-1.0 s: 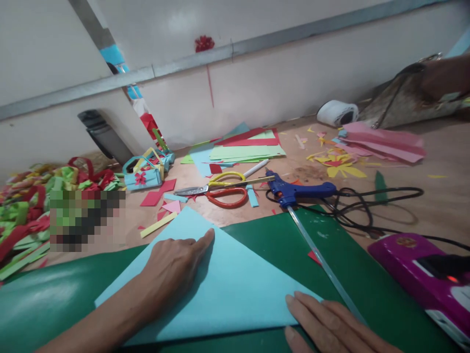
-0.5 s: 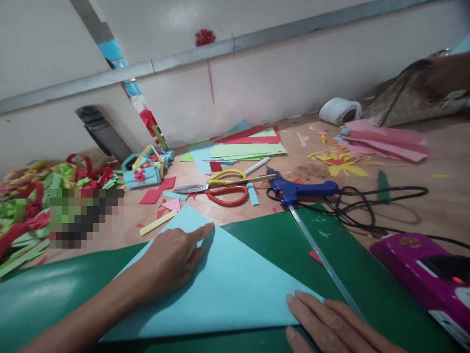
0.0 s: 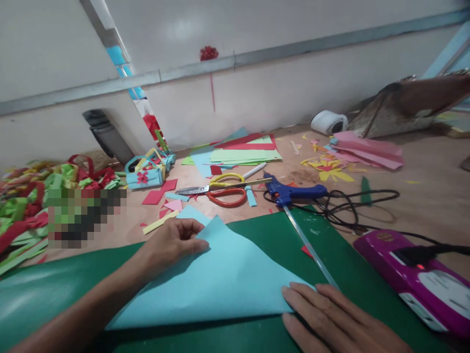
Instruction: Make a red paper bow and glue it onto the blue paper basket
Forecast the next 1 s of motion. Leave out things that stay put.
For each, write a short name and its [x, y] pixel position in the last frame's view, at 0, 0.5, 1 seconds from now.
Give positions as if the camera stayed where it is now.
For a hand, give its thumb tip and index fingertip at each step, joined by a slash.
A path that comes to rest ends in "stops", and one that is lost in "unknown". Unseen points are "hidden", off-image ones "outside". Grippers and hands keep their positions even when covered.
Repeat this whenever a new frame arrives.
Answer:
light blue paper sheet: [213, 277] [216, 301] [210, 325]
left hand: [212, 244]/[205, 240] [217, 266]/[203, 273] [221, 283]/[194, 287]
right hand: outside/[283, 322] [229, 250]/[228, 229] [228, 240]/[236, 258]

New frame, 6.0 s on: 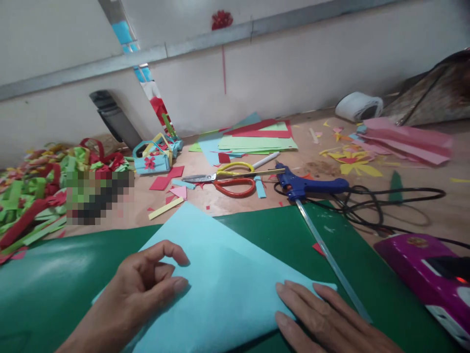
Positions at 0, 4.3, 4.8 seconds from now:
left hand: [193, 275]/[187, 271] [197, 252]/[200, 245] [194, 252]/[201, 238]

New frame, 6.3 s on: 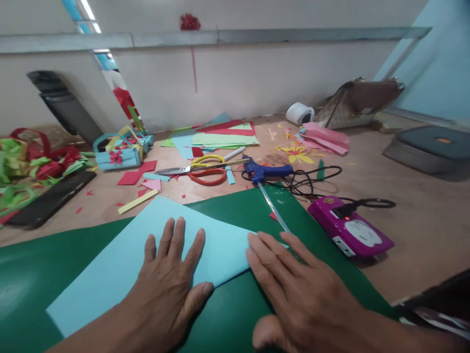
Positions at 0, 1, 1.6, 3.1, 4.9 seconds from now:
light blue paper sheet: [162, 255] [133, 285] [133, 290] [108, 278] [108, 278]
left hand: [204, 278]/[204, 236] [213, 287]/[208, 236] outside/[182, 300] [123, 212]/[120, 204] unknown
right hand: [244, 334]/[247, 257] [229, 335]/[218, 251] [228, 321]/[219, 250] [219, 193]/[227, 193] [207, 182]/[215, 183]

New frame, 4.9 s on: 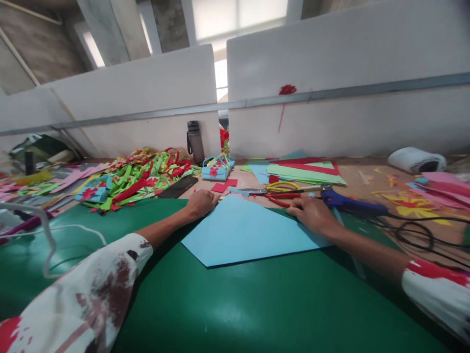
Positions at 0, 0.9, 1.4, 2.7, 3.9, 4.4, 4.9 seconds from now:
light blue paper sheet: [242, 231] [254, 230] [265, 223] [262, 217] [270, 226] [285, 214] [284, 250]
right hand: [285, 209]/[292, 213] [274, 249]/[272, 239] [299, 268]/[303, 235] [325, 304]/[320, 256] [327, 264]/[319, 259] [331, 244]/[321, 235] [410, 213]/[391, 177]

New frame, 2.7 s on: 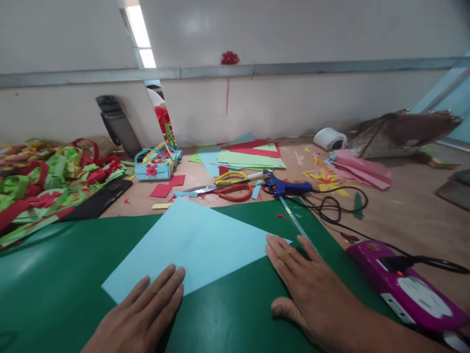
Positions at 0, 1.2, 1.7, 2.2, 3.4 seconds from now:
light blue paper sheet: [191, 247] [189, 237] [189, 232] [193, 264] [215, 299]
left hand: outside/[190, 293] [236, 296]/[220, 275] [208, 262]/[213, 263] [193, 228]/[187, 240] [201, 287]/[223, 272]
right hand: [264, 306]/[261, 252] [267, 263]/[260, 258] [266, 260]/[258, 249] [337, 240]/[321, 185] [305, 349]/[272, 322]

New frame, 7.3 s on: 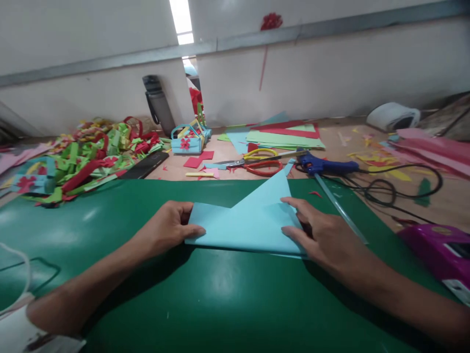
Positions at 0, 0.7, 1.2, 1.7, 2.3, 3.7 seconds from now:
left hand: [208, 231]/[200, 230] [204, 232]/[203, 214] [206, 231]/[204, 206] unknown
right hand: [288, 224]/[280, 201] [287, 225]/[280, 201] [286, 228]/[284, 199] [286, 234]/[281, 200] [296, 245]/[282, 204] [298, 238]/[285, 203]

